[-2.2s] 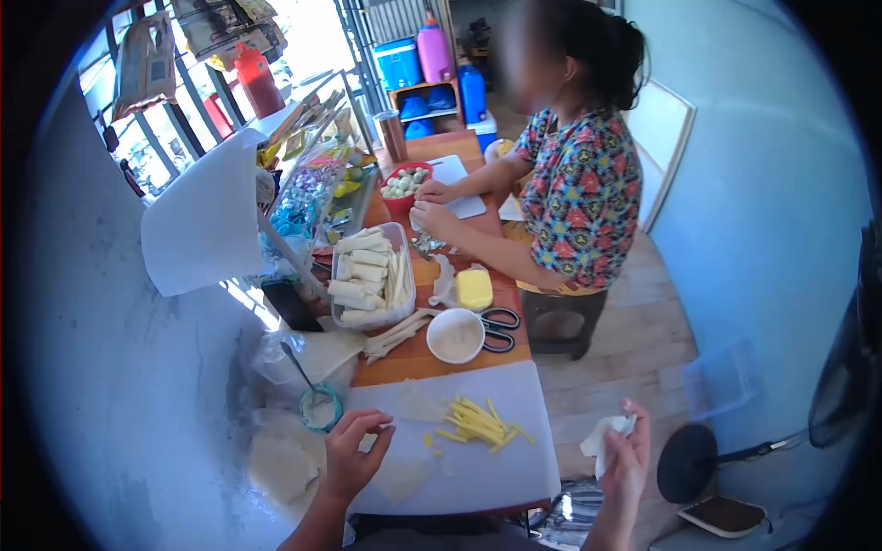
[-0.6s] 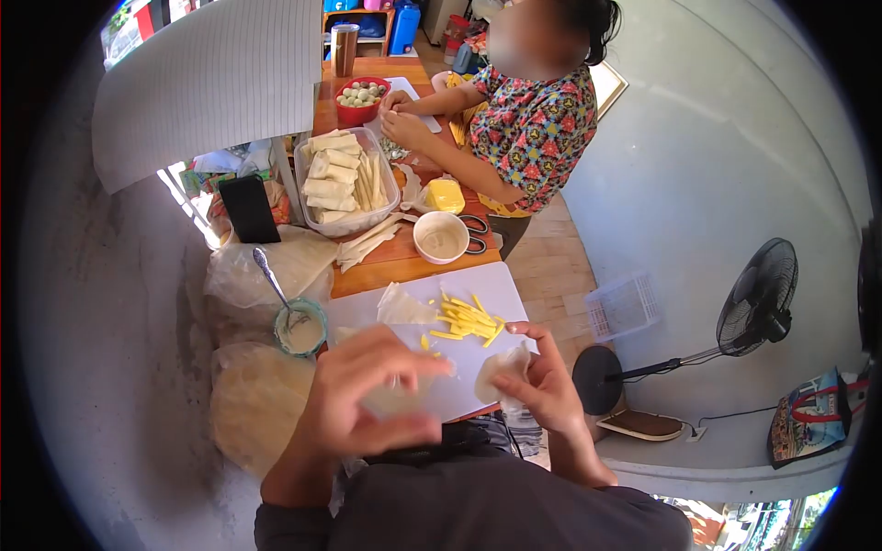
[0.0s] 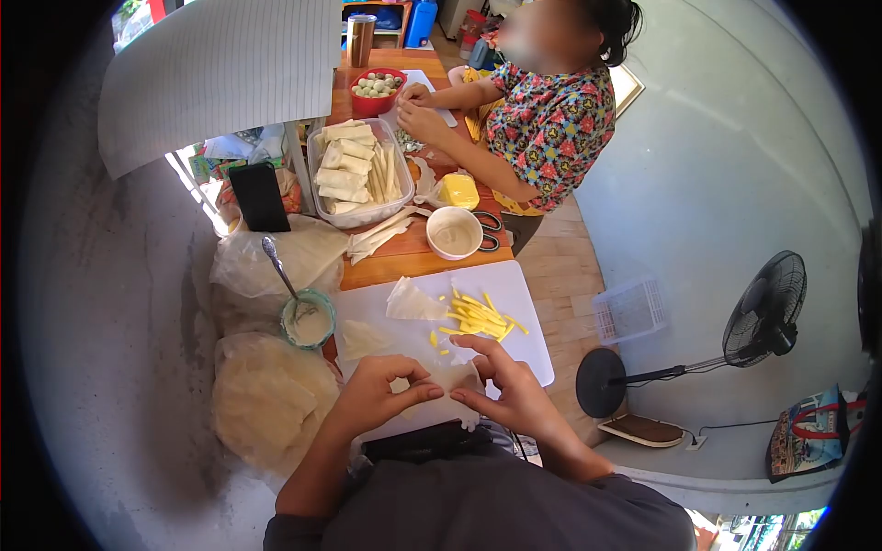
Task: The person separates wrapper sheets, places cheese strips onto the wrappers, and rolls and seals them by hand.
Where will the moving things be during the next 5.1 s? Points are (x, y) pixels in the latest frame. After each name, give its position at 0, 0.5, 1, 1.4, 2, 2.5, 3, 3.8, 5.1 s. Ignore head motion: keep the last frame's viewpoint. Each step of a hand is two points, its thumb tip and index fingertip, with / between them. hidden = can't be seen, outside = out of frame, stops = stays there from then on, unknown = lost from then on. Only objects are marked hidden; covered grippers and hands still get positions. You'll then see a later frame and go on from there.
thin spring roll wrapper: (452, 384) (452, 389) (502, 350) (468, 371) (427, 392) (411, 383) (405, 374) (408, 378) (414, 372)
left hand: (441, 394)/(432, 389) (437, 385)/(430, 381) (383, 346)/(374, 337) (404, 369)/(397, 360) (430, 405)/(418, 391) (402, 395)/(393, 397) (400, 393)/(386, 394) (391, 389)/(382, 389) (418, 395)/(410, 388)
right hand: (455, 396)/(456, 337) (466, 383)/(467, 332) (515, 352)/(524, 303) (479, 375)/(479, 329) (441, 394)/(441, 345) (426, 388)/(424, 347) (422, 384)/(421, 342) (430, 382)/(423, 343) (494, 324)/(493, 289)

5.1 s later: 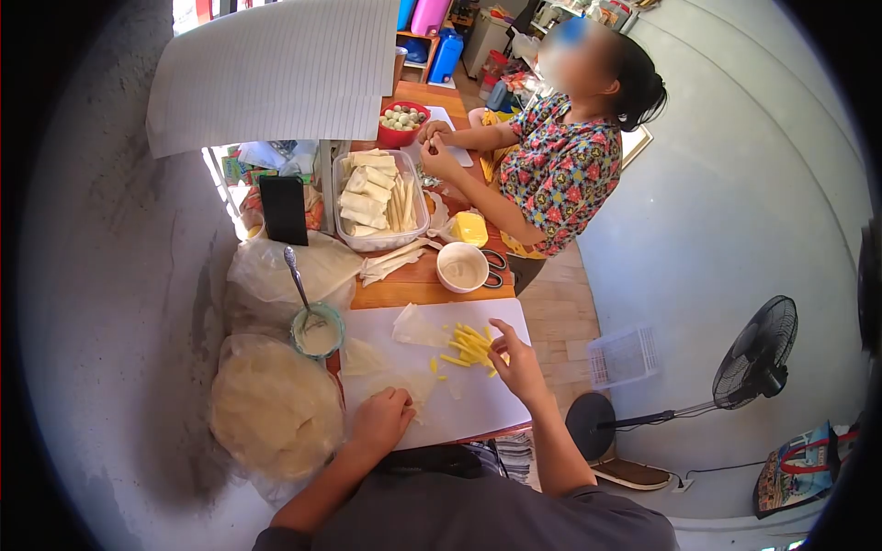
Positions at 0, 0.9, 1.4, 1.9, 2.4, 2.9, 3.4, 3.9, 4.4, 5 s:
yellow cheese strip: hidden (420, 400) (435, 397) (436, 377) (444, 378) (445, 422) (429, 431) (421, 413) (422, 402) (420, 396)
left hand: (412, 414)/(405, 406) (419, 408)/(410, 400) (432, 407)/(424, 400) (441, 380)/(429, 380) (449, 383)/(438, 381) (444, 429)/(434, 423) (427, 438)/(419, 431) (420, 419)/(414, 410) (422, 410)/(414, 404) (418, 405)/(408, 396)
right hand: (490, 355)/(491, 321) (434, 411)/(426, 365) (450, 401)/(445, 359) (553, 323)/(553, 307) (549, 322)/(547, 330) (561, 377)/(559, 379) (466, 452)/(479, 460) (476, 400)/(472, 425) (474, 390)/(472, 412) (482, 376)/(472, 396)

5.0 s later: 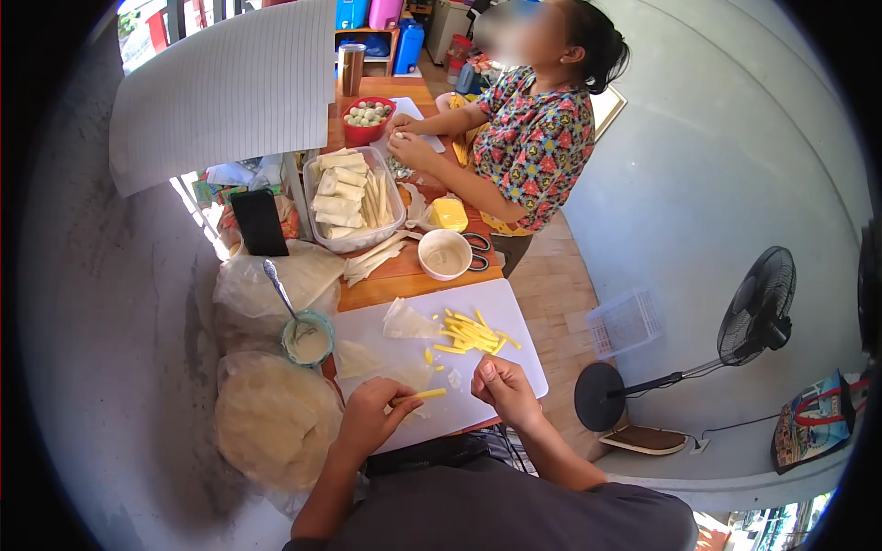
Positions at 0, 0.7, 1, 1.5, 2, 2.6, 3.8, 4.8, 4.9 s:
yellow cheese strip: (420, 395) (421, 384) (421, 384) (415, 387) (412, 386) (413, 389) (403, 405) stops
left hand: (419, 404)/(409, 396) (416, 392)/(410, 384) (417, 392)/(410, 384) (414, 394)/(407, 385) (411, 392)/(402, 382) (404, 397)/(401, 383) (396, 412)/(397, 403) stops
right hand: (481, 366)/(474, 388) (476, 373)/(470, 385) (469, 369)/(461, 380) (468, 364)/(468, 384) (452, 374)/(453, 368) (430, 394)/(427, 380) (408, 409)/(408, 401) (422, 397)/(413, 394) (423, 397)/(414, 394)

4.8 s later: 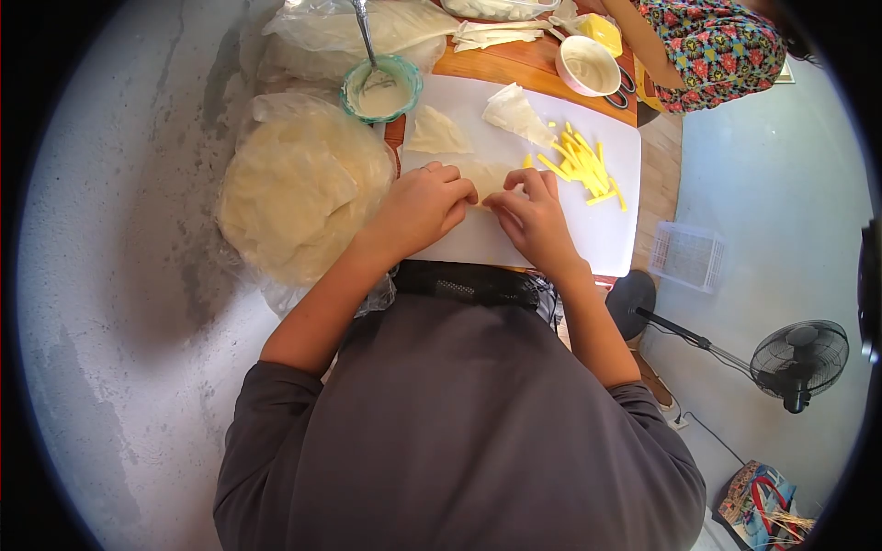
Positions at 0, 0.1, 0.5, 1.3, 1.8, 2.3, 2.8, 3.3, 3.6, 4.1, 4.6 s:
left hand: (464, 205)/(467, 200) (467, 208)/(468, 201) (467, 212)/(463, 200) (460, 199)/(436, 180) (496, 244)/(487, 188) (489, 208)/(492, 169) (483, 192)/(485, 188) (481, 190)/(485, 186) (473, 204)/(480, 199) (463, 229)/(477, 204) (463, 239)/(473, 209)
right hand: (502, 209)/(494, 202) (503, 211)/(494, 202) (489, 216)/(488, 205) (492, 198)/(493, 194) (512, 195)/(508, 184) (679, 256)/(644, 184) (753, 523)/(783, 498) (736, 549)/(769, 530) (484, 86)/(475, 65) (425, 93)/(390, 99) (466, 115)/(428, 100)

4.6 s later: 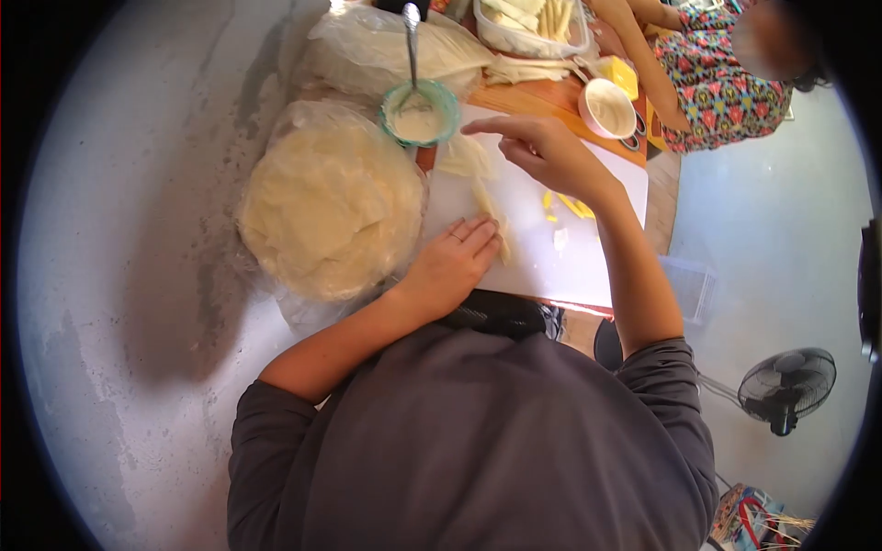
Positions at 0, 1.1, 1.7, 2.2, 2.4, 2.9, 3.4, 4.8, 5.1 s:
thin spring roll wrapper: (493, 223) (498, 220) (497, 224) (494, 220) (495, 221) (498, 223) (501, 224) (511, 221) (512, 230)
left hand: (485, 266)/(497, 238) (488, 266)/(500, 237) (488, 265)/(499, 239) (486, 266)/(499, 239) (487, 265)/(501, 238) (489, 265)/(503, 238) (490, 265)/(505, 238) (504, 247)/(525, 227) (506, 237)/(523, 232)
right hand: (504, 150)/(471, 131) (536, 249)/(508, 225) (468, 145)/(430, 124) (523, 197)/(488, 173) (545, 261)/(515, 243) (541, 267)/(515, 245) (545, 277)/(517, 246) (586, 273)/(578, 251) (594, 281)/(587, 263)

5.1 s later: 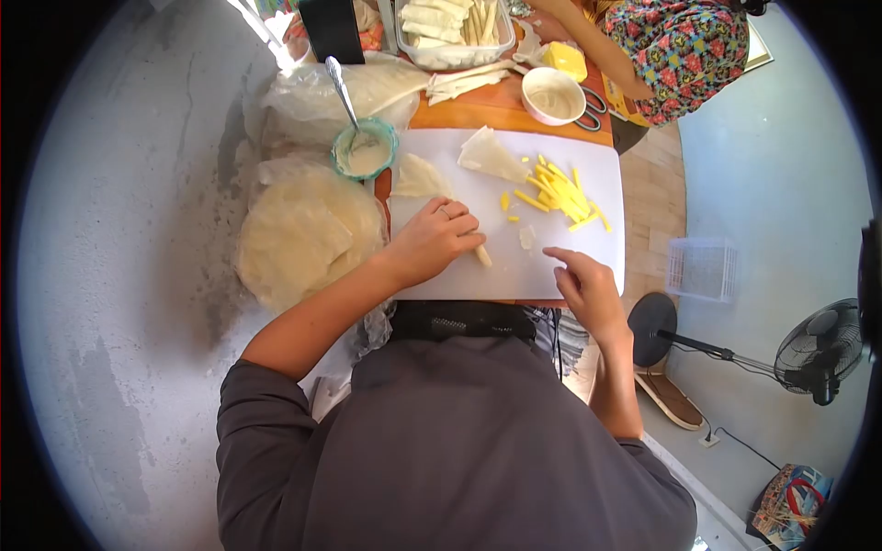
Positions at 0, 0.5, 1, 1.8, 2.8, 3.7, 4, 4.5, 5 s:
thin spring roll wrapper: (469, 237) (482, 89) hidden hidden hidden hidden hidden hidden hidden
bunch of thin wrapped rolls: (467, 81) (467, 81) (483, 84) (486, 12) outside outside outside outside hidden
left hand: (464, 245)/(481, 237) (478, 101)/(478, 86) (478, 109)/(465, 87) (498, 28)/(472, 16) unknown
right hand: (561, 272)/(550, 254) (579, 275)/(572, 251) (598, 272)/(592, 251) (606, 272)/(602, 252) (544, 267)/(536, 249) (562, 301)/(555, 281) (557, 299)/(552, 278) (547, 292)/(539, 270) (535, 277)/(523, 258)

